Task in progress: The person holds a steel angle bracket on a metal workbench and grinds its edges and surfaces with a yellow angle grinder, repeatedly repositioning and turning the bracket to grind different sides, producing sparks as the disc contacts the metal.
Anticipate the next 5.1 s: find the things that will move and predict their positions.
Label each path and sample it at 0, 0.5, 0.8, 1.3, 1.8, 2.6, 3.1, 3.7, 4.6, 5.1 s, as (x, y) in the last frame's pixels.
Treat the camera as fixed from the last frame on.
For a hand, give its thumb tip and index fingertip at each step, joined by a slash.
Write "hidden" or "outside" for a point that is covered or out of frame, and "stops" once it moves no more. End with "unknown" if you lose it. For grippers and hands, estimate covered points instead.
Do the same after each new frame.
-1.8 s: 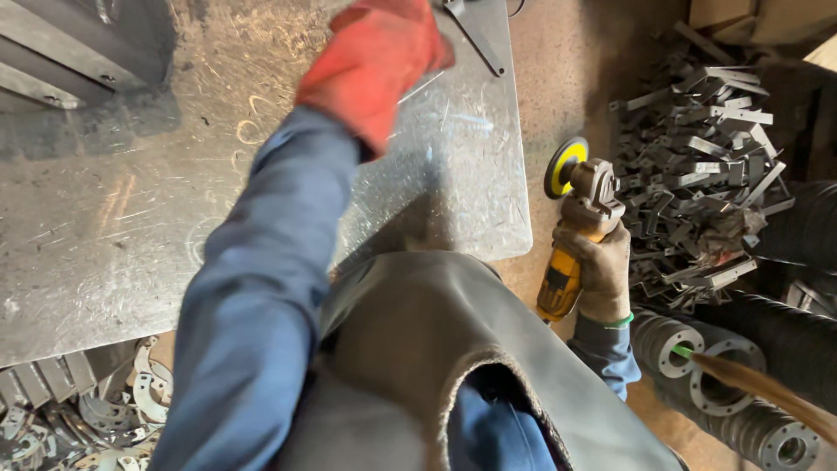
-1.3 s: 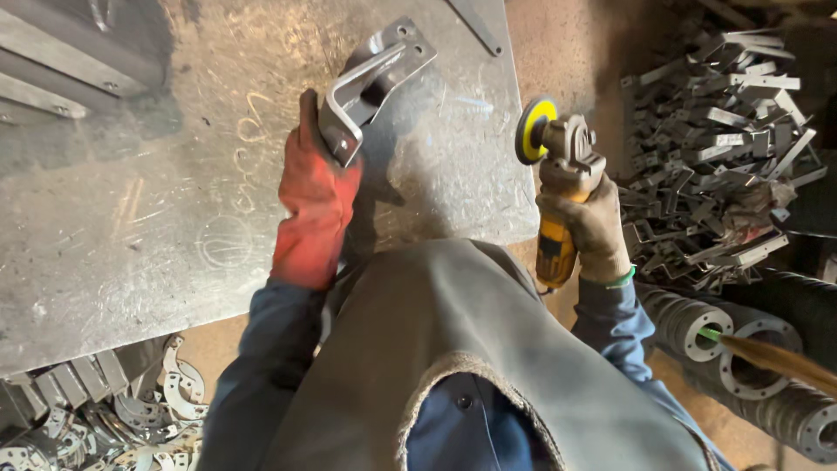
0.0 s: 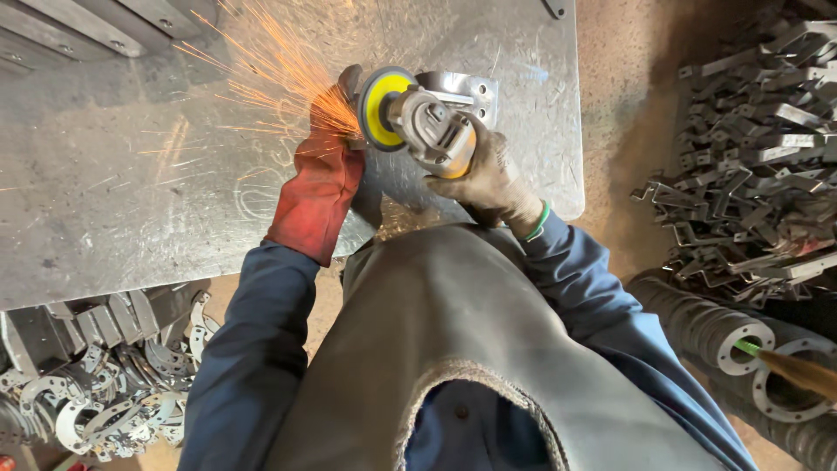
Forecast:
yellow angle grinder: (439, 141) (442, 122) (477, 125) (447, 123) (513, 107) (550, 123) (560, 160) (602, 181) (600, 188) (538, 182)
steel angle bracket: (442, 89) (389, 118) (397, 108) (389, 121) (416, 99) (418, 107) (417, 118) (425, 132) (396, 138) (402, 127)
left hand: (363, 110)/(354, 66) (365, 106)/(352, 61) (360, 96)/(344, 56) (375, 119)/(338, 75) (373, 114)/(341, 72) (344, 63)/(332, 40) (336, 71)/(346, 33) (390, 151)/(383, 96) (417, 199)/(390, 151) (372, 164)/(332, 117)
right hand: (419, 181)/(448, 97) (418, 153)/(462, 86) (442, 147)/(481, 96) (422, 155)/(449, 93) (477, 119)/(488, 81) (521, 137)/(536, 107) (533, 178)/(544, 148) (575, 190)/(590, 159) (574, 199)/(593, 168) (522, 195)/(518, 172)

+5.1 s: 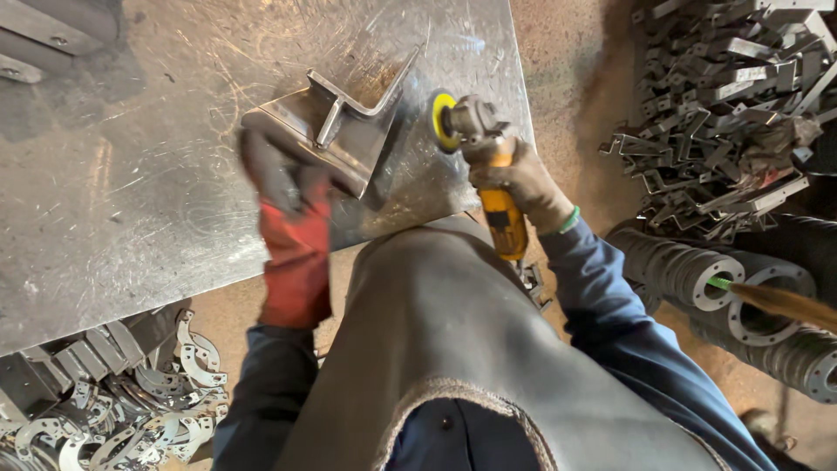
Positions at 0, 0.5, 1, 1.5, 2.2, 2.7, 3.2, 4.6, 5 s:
yellow angle grinder: (489, 160) (449, 166) (408, 222) (422, 236) (468, 199) (543, 209) (569, 210) (397, 139) (343, 158)
steel angle bracket: (337, 124) (336, 128) (330, 129) (325, 134) (336, 126) (336, 126) (321, 59) (271, 127) (250, 118)
left hand: (313, 167)/(262, 124) (214, 103)/(240, 75) (217, 139)/(239, 101) (223, 172)/(241, 117) (333, 198)/(275, 129) (412, 167)/(388, 114) (371, 84)/(341, 53) (314, 189)/(230, 144) (328, 197)/(236, 154)
right hand: (475, 175)/(469, 152) (431, 188)/(428, 151) (407, 255)/(408, 203) (411, 265)/(422, 212) (445, 225)/(462, 177) (517, 222)/(535, 193) (542, 224)/(563, 193) (398, 170)/(404, 104) (364, 173)/(346, 120)

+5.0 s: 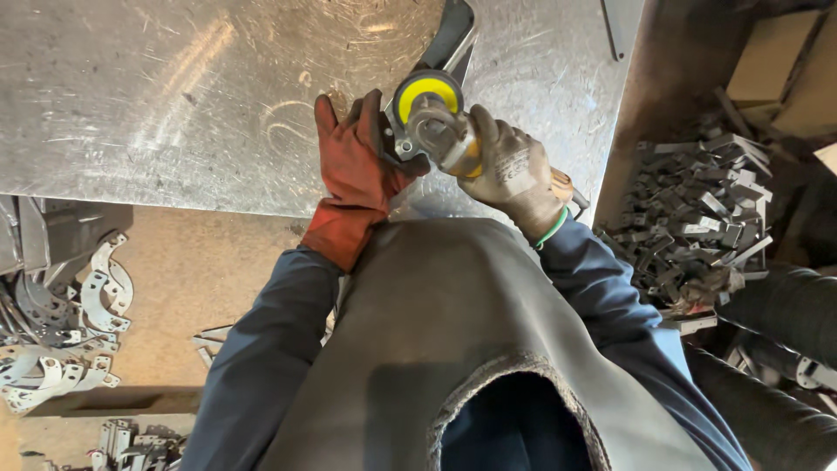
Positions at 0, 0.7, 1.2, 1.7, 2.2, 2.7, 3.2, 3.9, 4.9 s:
yellow angle grinder: (449, 141) (535, 62) (526, 72) (566, 5) (610, 51) (622, 123) (595, 134) (495, 43) (471, 22)
steel angle bracket: (438, 63) (427, 86) (415, 74) (437, 53) (482, 30) (479, 73) (459, 31) (420, 55) (412, 57)
left hand: (433, 169)/(379, 90) (417, 165)/(370, 87) (388, 129)/(359, 43) (367, 116)/(356, 27) (438, 98)/(425, 37) (456, 115)/(445, 75) (422, 33)/(431, 9) (420, 104)/(414, 45) (414, 102)/(408, 62)
right hand: (459, 163)/(473, 109) (521, 93)/(571, 21) (524, 105)/(559, 28) (539, 49)/outside (581, 78)/(590, 36) (595, 151)/(610, 100) (572, 159)/(582, 110) (481, 82)/(483, 18) (459, 67)/outside

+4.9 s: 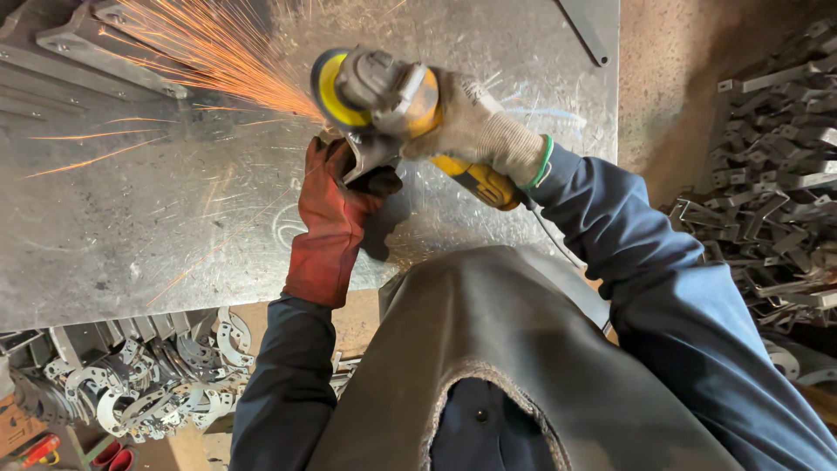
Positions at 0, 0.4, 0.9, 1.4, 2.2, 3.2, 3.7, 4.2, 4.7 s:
yellow angle grinder: (412, 107) (414, 112) (420, 124) (428, 121) (439, 115) (421, 114) (430, 129) (450, 128) (433, 137)
left hand: (390, 179)/(374, 148) (397, 178)/(359, 140) (388, 176)/(356, 138) (386, 170)/(353, 137) (391, 180)/(350, 138) (385, 176)/(371, 145) (390, 175)/(359, 142) (393, 177)/(361, 138) (392, 176)/(378, 145)
right hand: (408, 155)/(402, 86) (412, 158)/(416, 83) (419, 169)/(417, 96) (420, 168)/(422, 95) (432, 158)/(430, 103) (416, 161)/(413, 93) (421, 170)/(436, 93) (441, 170)/(452, 105) (429, 182)/(442, 109)

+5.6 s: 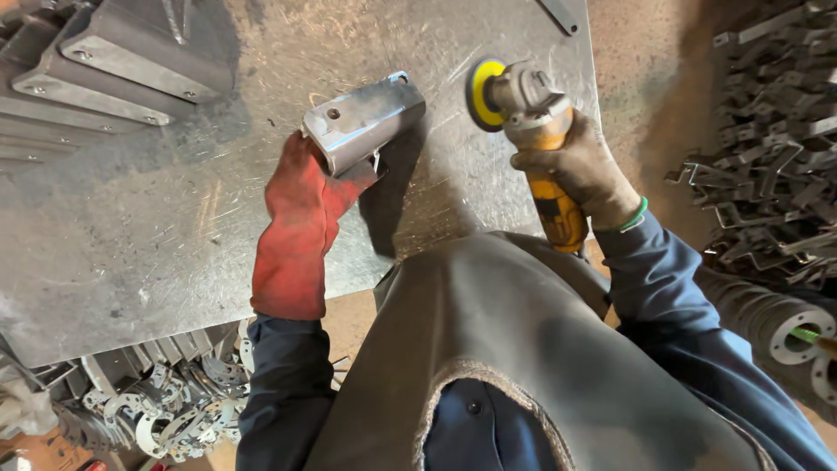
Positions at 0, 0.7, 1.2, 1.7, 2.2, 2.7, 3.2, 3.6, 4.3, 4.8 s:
yellow angle grinder: (538, 133) (442, 127) (481, 101) (476, 122) (496, 117) (570, 144) (573, 171) (520, 204) (530, 148) (565, 155)
steel angle bracket: (366, 124) (347, 136) (359, 124) (355, 129) (360, 126) (384, 145) (390, 190) (381, 183) (401, 189) (401, 176)
left hand: (360, 163)/(342, 128) (318, 147)/(324, 120) (314, 145)/(328, 120) (305, 136)/(324, 114) (306, 133)/(324, 113) (394, 172)/(372, 136) (431, 236)/(422, 196) (429, 229)/(420, 191) (410, 228)/(418, 203) (395, 228)/(382, 214)
right hand: (514, 165)/(520, 129) (429, 163)/(429, 112) (456, 127)/(455, 85) (454, 149)/(461, 103) (468, 137)/(478, 93) (544, 168)/(555, 129) (554, 206)/(558, 157) (515, 251)/(521, 179) (519, 178)/(511, 144) (546, 185)/(549, 153)

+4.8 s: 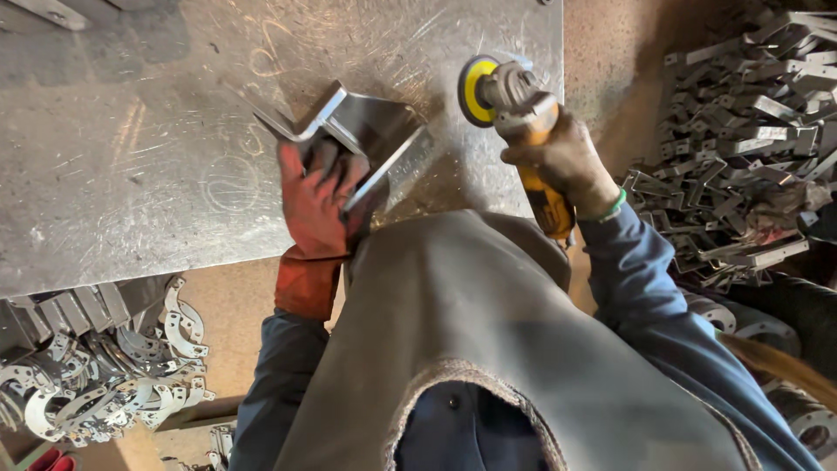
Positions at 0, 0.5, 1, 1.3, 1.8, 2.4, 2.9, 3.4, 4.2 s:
yellow angle grinder: (527, 127) (544, 149) (453, 142) (447, 121) (438, 121) (464, 119) (476, 128) (449, 134) (399, 122)
steel angle bracket: (358, 128) (327, 116) (307, 104) (289, 107) (281, 109) (259, 152) (271, 152) (316, 153) (311, 167)
left hand: (347, 184)/(335, 167) (388, 127)/(377, 110) (373, 152)/(361, 103) (368, 146)/(349, 98) (359, 151)/(335, 108) (272, 197)/(270, 166) (247, 179)/(238, 173) (226, 144)/(241, 133) (209, 144)/(209, 118)
right hand: (506, 155)/(512, 123) (519, 175)/(529, 136) (451, 182)/(469, 110) (433, 158)/(436, 98) (427, 156)/(428, 105) (451, 153)/(446, 116) (462, 165)/(462, 117) (444, 182)/(434, 112) (405, 171)/(403, 98)

